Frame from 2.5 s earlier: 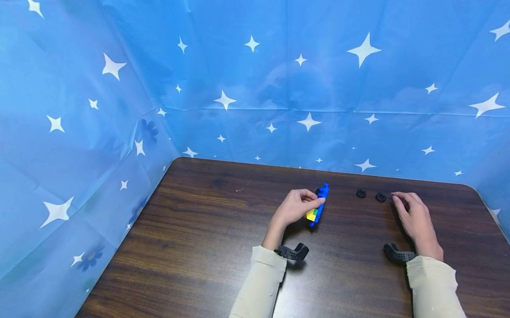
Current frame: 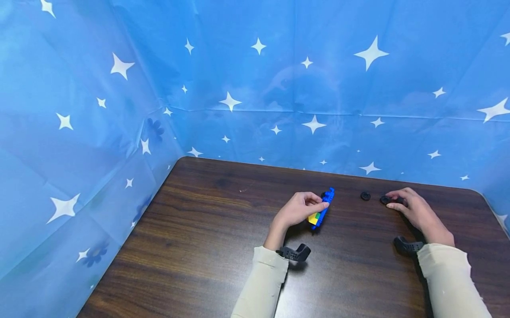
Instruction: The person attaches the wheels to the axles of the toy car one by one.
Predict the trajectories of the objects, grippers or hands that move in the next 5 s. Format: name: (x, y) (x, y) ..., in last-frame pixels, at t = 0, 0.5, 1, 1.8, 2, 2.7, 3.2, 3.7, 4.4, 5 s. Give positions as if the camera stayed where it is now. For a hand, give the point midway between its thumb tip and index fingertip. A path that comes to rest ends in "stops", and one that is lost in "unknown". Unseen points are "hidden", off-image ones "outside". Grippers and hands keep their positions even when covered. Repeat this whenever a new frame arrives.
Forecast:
blue toy car with yellow and green blocks: (322, 210) (323, 211) (322, 212) (321, 212) (322, 211) (324, 212) (326, 214) (328, 216) stops
black toy wheel: (385, 200) (385, 201) (386, 201) (386, 198) (385, 198) (375, 200) (369, 203) (364, 204) (353, 203) (346, 204)
right hand: (371, 197) (371, 197) (374, 197) (374, 196) (373, 196) (363, 198) (358, 202) (353, 202) (343, 202) (337, 202)

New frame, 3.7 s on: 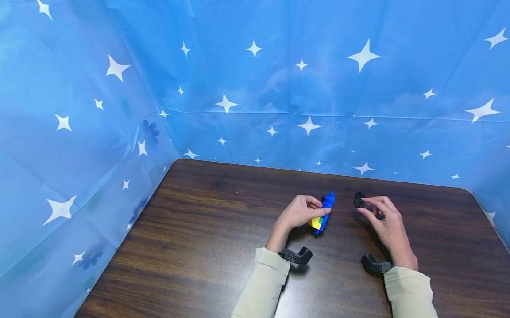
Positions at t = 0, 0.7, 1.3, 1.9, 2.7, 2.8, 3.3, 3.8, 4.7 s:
black toy wheel: (359, 203) (348, 203) (341, 203) (339, 204) (336, 205) (335, 206) (334, 207) stops
right hand: (348, 202) (338, 202) (332, 202) (329, 202) (326, 203) stops

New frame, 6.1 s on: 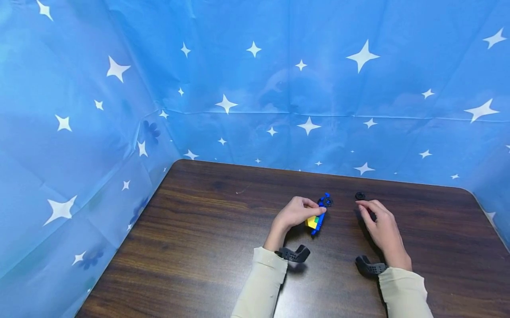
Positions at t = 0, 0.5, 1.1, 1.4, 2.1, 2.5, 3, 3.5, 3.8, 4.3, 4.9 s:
right hand: (345, 201) (354, 199) (361, 195) (363, 193) (359, 191) (356, 191) (353, 193) (350, 193) stops

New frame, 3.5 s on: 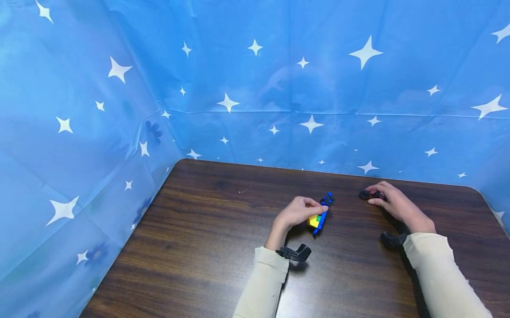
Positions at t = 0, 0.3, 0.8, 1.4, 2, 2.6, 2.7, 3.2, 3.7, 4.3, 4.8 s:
blue toy car with yellow and green blocks: (320, 216) (320, 216) (320, 216) (320, 215) (320, 215) (320, 215) (320, 215) (319, 212) (319, 209) (319, 207) (317, 205)
black toy wheel: (330, 201) (330, 201) (330, 201) (330, 201) (329, 200) (329, 200) (329, 200) (325, 196) (324, 193) (324, 192) (321, 190)
black toy wheel: (364, 195) (364, 195) (363, 195) (363, 195) (364, 190) (364, 189) (364, 190) (364, 192) (360, 195) (354, 198) (343, 205)
left hand: (314, 205) (313, 206) (314, 206) (314, 206) (314, 205) (314, 205) (314, 205) (312, 202) (311, 198) stops
right hand: (353, 192) (352, 193) (351, 193) (350, 192) (353, 188) (353, 188) (353, 188) (352, 191) (349, 194) (344, 197) (332, 204)

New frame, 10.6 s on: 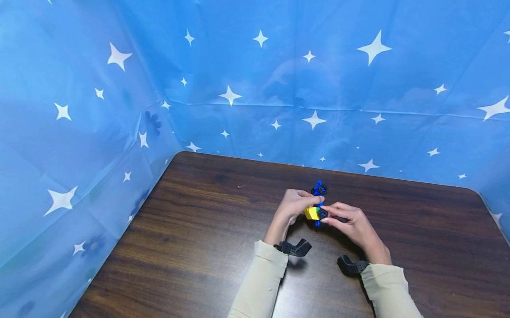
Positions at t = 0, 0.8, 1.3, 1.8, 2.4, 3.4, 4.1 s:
blue toy car with yellow and green blocks: (317, 205) (316, 208) (315, 202) (324, 202) (327, 214) (330, 222) (330, 222)
black toy wheel: (323, 189) (324, 192) (324, 192) (335, 204) (339, 223) (338, 232) (338, 231)
left hand: (309, 197) (311, 198) (309, 195) (315, 201) (320, 211) (321, 218) (321, 218)
right hand: (313, 211) (310, 210) (329, 201) (343, 199) (345, 199) (343, 201) (342, 202)

